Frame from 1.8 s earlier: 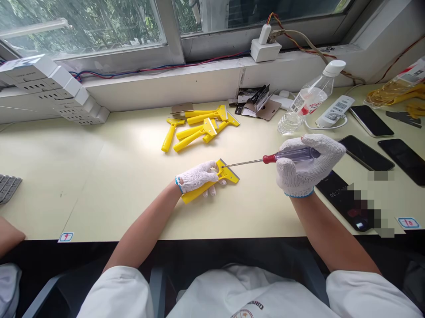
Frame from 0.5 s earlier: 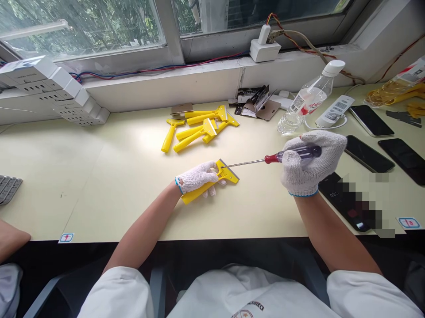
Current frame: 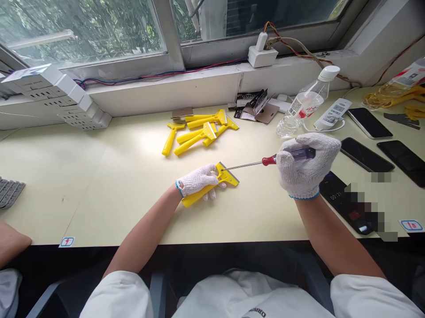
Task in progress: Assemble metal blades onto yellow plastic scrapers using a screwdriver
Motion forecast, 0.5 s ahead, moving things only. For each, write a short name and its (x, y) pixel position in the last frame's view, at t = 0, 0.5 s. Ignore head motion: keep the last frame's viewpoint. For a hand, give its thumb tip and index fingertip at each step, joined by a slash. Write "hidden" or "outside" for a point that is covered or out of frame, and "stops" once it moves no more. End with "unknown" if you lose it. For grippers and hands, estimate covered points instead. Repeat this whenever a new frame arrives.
red and clear handled screwdriver: (270, 161) (245, 152)
right hand: (279, 154)/(297, 145) (248, 135)/(257, 139)

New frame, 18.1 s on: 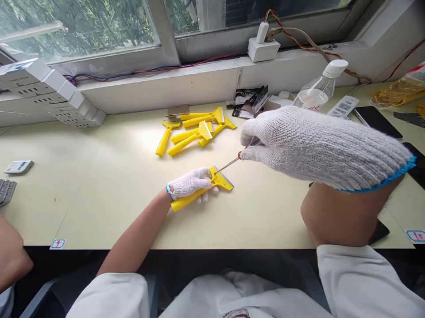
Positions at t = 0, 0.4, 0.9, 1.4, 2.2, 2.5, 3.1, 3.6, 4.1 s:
red and clear handled screwdriver: hidden (238, 155) (242, 155) (246, 155) (253, 138) (252, 134) (267, 131) (275, 139) (271, 158)
yellow plastic scraper: (203, 189) (202, 189) (202, 190) (195, 180) (182, 151) (182, 152) (177, 159) stops
yellow plastic scraper: (189, 140) (189, 140) (189, 140) (189, 140) (189, 140) (189, 140) (191, 169) (204, 190) (201, 190)
left hand: (216, 185)/(216, 182) (217, 183)/(214, 180) (215, 184)/(214, 181) (207, 175)/(206, 164) (183, 152)/(188, 146) (185, 139)/(185, 131) (193, 155)/(199, 142) (216, 173)/(217, 173) (211, 171)/(214, 172)

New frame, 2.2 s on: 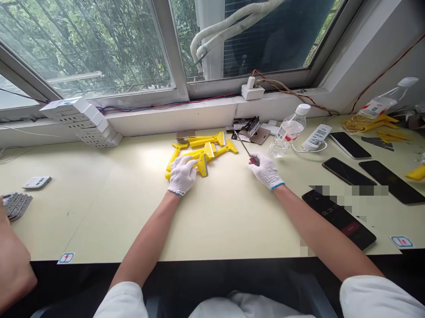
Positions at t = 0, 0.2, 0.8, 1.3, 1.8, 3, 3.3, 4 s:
red and clear handled screwdriver: (251, 156) (250, 153) (261, 151) (267, 156) (266, 170) (261, 171) (261, 171) (256, 171)
yellow plastic scraper: (200, 155) (200, 155) (203, 180) (212, 200) stops
left hand: (193, 168)/(197, 163) (194, 157)/(194, 151) (205, 169)/(208, 159) (222, 184)/(223, 186) (219, 183)/(220, 184) (219, 184)/(220, 184) (218, 183)/(220, 183) (219, 186)/(218, 187)
right hand: (250, 166)/(248, 156) (251, 164)/(251, 152) (259, 160)/(262, 149) (273, 160)/(282, 156) (270, 163)/(280, 164) (264, 166)/(275, 165) (265, 165)/(275, 165) (267, 162)/(277, 170)

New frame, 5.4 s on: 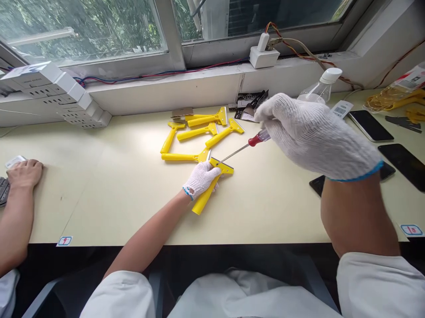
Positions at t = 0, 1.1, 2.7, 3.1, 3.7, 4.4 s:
red and clear handled screwdriver: (253, 141) (253, 142) (290, 122) (292, 123) (295, 120) (311, 113)
yellow plastic scraper: (210, 186) (213, 185) (241, 171) (242, 171) (242, 171) (234, 169)
left hand: (221, 170)/(221, 172) (229, 168)/(227, 165) (259, 163)/(251, 157) unknown
right hand: (266, 123)/(262, 125) (258, 126)/(265, 119) (305, 109)/(295, 97) (304, 106)/(298, 96) (304, 99)/(307, 89) (354, 61)/(362, 74)

